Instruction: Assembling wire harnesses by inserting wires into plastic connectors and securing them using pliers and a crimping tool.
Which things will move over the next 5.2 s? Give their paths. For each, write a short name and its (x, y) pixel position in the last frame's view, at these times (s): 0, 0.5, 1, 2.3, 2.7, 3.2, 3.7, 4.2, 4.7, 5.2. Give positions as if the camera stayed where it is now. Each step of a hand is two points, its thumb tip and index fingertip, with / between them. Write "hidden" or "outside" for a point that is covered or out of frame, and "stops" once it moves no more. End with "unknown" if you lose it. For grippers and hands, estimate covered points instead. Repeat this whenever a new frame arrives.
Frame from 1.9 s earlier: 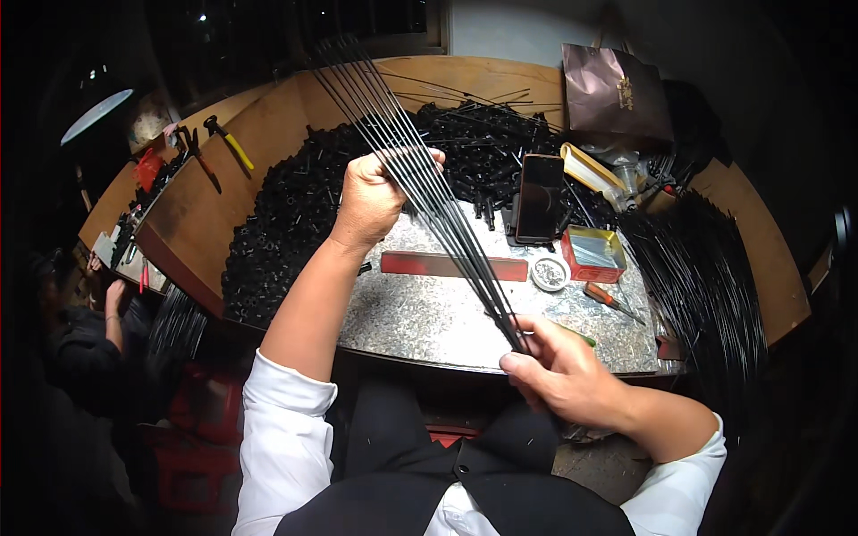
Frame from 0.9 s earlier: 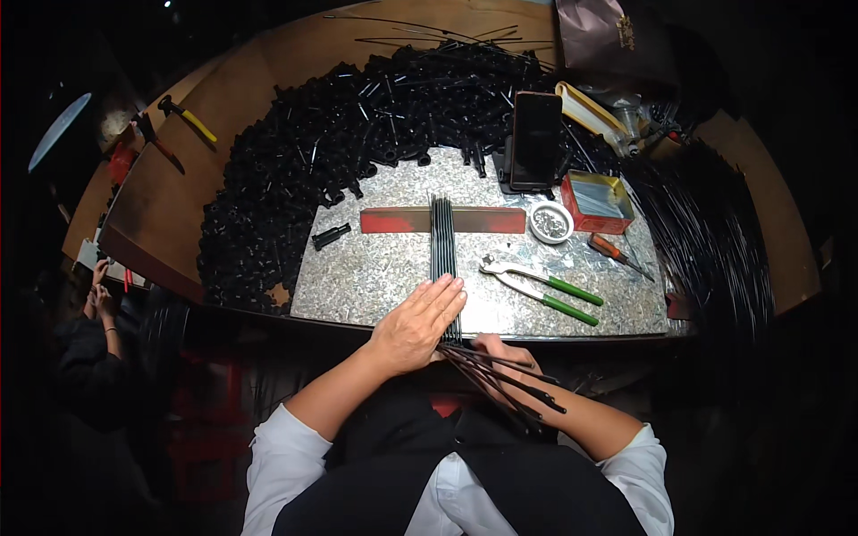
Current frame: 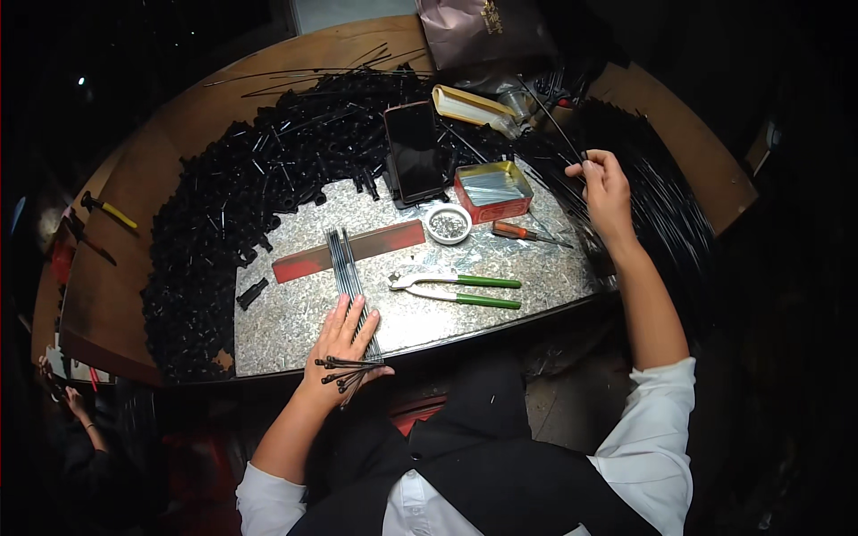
single black umbrella rib: (568, 141) (465, 217) (374, 288) hidden hidden hidden hidden hidden hidden hidden
left hand: (389, 374)/(375, 314) (392, 371)/(380, 308) (396, 366)/(385, 310) (383, 357)/(378, 303) (390, 370)/(374, 306) (363, 345)/(371, 304) (395, 367)/(370, 305) (395, 368)/(366, 304) unknown
right hand: (588, 161)/(583, 161) (478, 200)/(467, 187) (350, 214)/(342, 221) (372, 181)/(364, 175) (478, 165)/(477, 161) (514, 175)/(513, 176) (388, 225)/(377, 223) (388, 224)/(374, 221) (388, 224)/(379, 224) (388, 221)/(373, 219)

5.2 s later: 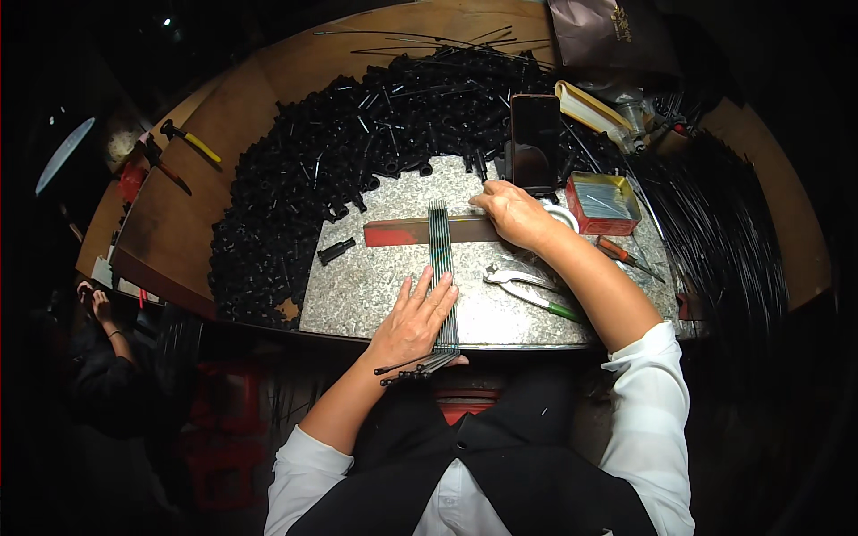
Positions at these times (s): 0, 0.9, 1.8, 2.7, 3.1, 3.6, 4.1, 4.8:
right hand: (493, 209)/(478, 203) (488, 210)/(480, 207) (480, 209)/(478, 209) (582, 178)/(578, 174) (624, 197)/(621, 198) (507, 209)/(494, 203) (494, 208)/(489, 205) (490, 208)/(486, 206)

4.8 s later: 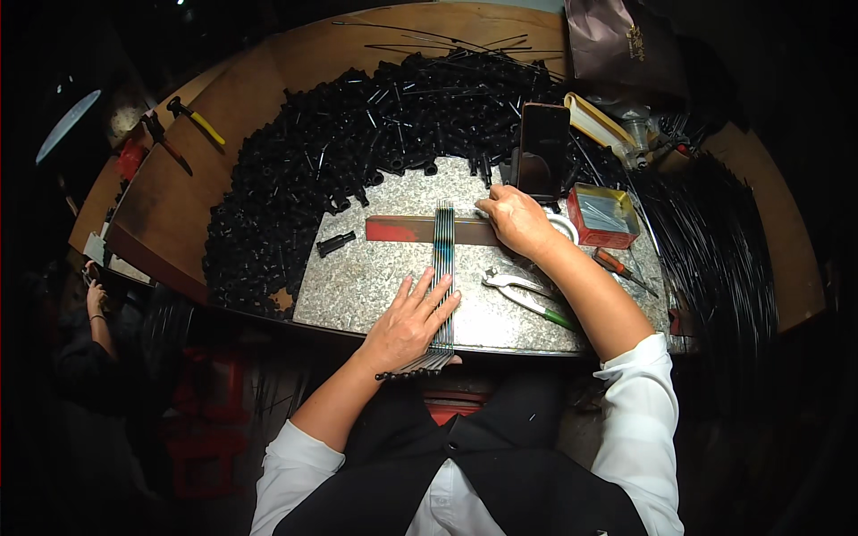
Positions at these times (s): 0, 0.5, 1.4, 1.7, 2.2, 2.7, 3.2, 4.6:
bundle of black umbrella ribs: hidden hidden (443, 276) (443, 277) (443, 279) (425, 297) (418, 327) (428, 324)
thin silver wire: (465, 209) (461, 208) (455, 208) (448, 207) hidden hidden hidden hidden
right hand: (492, 212)/(488, 210) (494, 208)/(478, 200) (489, 209)/(469, 198) (479, 206)/(461, 196) (564, 190)/(550, 180) (615, 208)/(620, 202) (542, 308)/(508, 296) (549, 313)/(526, 301)

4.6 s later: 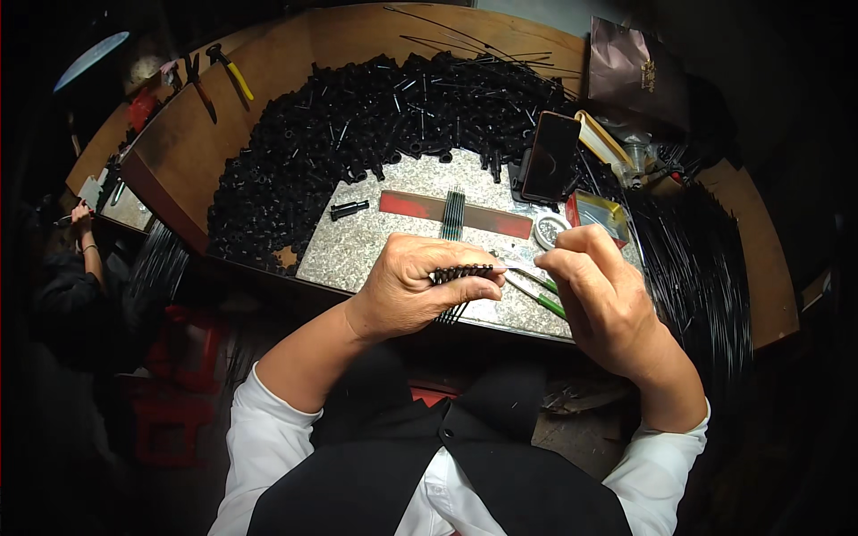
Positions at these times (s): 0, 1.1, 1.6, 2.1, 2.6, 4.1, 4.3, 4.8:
bundle of black umbrella ribs: (452, 272) (453, 282) (451, 262) (474, 260) (436, 292) hidden (445, 334) (445, 334)
thin silver wire: (513, 268) (465, 277) (445, 274) hidden hidden hidden hidden hidden
left hand: (492, 292)/(499, 269) (499, 318)/(499, 276) (440, 348)/(460, 285) (500, 277)/(502, 260) (370, 245)/(380, 249) (522, 340)/(534, 275) (439, 270)/(432, 210) (299, 202)/(308, 193)
right hand: (559, 272)/(544, 254) (526, 290)/(505, 260) (486, 282)/(479, 262) unknown

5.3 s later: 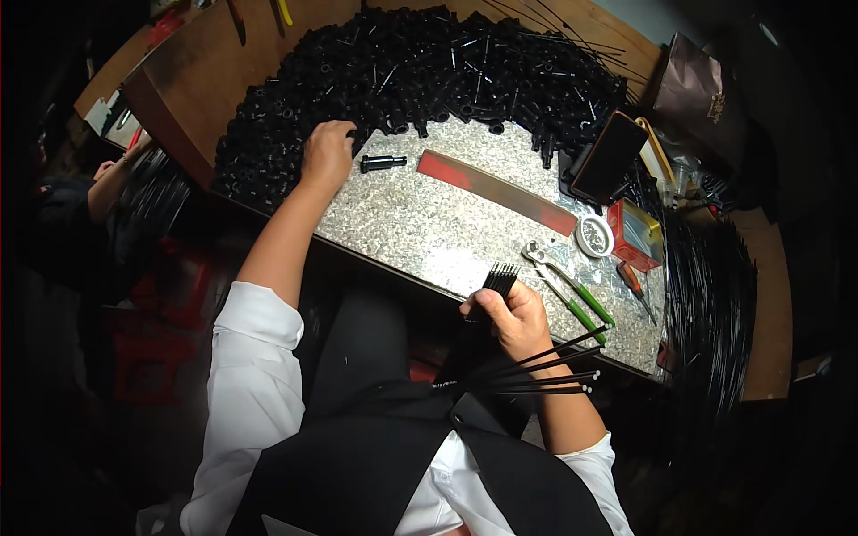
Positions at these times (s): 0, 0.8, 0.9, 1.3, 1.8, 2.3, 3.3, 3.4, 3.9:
small black plastic notch cap: hidden (457, 207) (459, 208) (470, 224) (457, 238) (468, 245) (477, 256) (476, 255) (462, 252)
left hand: (351, 134)/(351, 123) (462, 210)/(469, 191) (465, 211)/(471, 192) (472, 220)/(479, 200) (454, 231)/(471, 212) (461, 241)/(480, 224) (470, 277)/(484, 257) (469, 277)/(482, 256) (454, 267)/(472, 261)
right hand: (479, 291)/(473, 303) (470, 290)/(461, 300) (469, 291)/(461, 300) (464, 295)/(457, 304) (471, 284)/(458, 289) (464, 285)/(455, 288) (467, 295)/(468, 294) (466, 295)/(471, 301) (455, 296)/(462, 308)

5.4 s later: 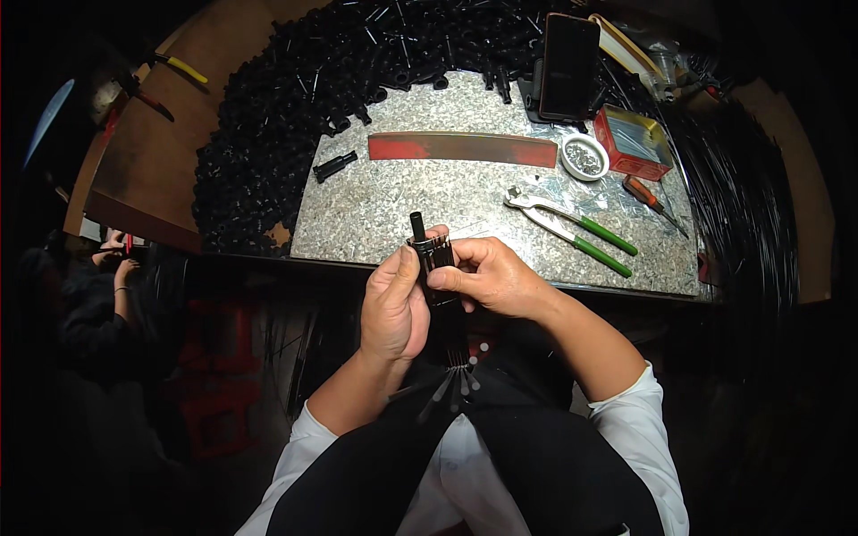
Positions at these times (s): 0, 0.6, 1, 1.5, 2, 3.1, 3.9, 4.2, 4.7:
bundle of black umbrella ribs: (446, 306) (447, 306) (430, 302) (429, 290) (443, 303) (444, 320) (434, 311) stops
small black plastic notch cap: (418, 230) (422, 233) (416, 229) (424, 218) (449, 227) hidden hidden hidden hidden
black plastic runner sleeve: hidden hidden hidden (490, 80) (444, 184) (432, 207) (430, 206) stops
left hand: (401, 247)/(434, 232) (405, 249)/(446, 234) (399, 241)/(436, 234) (407, 233)/(448, 215) (431, 240)/(468, 223) (429, 255)/(473, 257) (417, 244)/(458, 238) (416, 247)/(450, 230) (414, 241)/(451, 227)
right hand: (429, 279)/(434, 285) (428, 278)/(440, 285) (502, 163)/(502, 160) (506, 94)/(498, 90) (451, 138)/(434, 140) (425, 208)/(429, 170) (422, 217)/(431, 184) (430, 265)/(429, 237) (439, 255)/(443, 224)

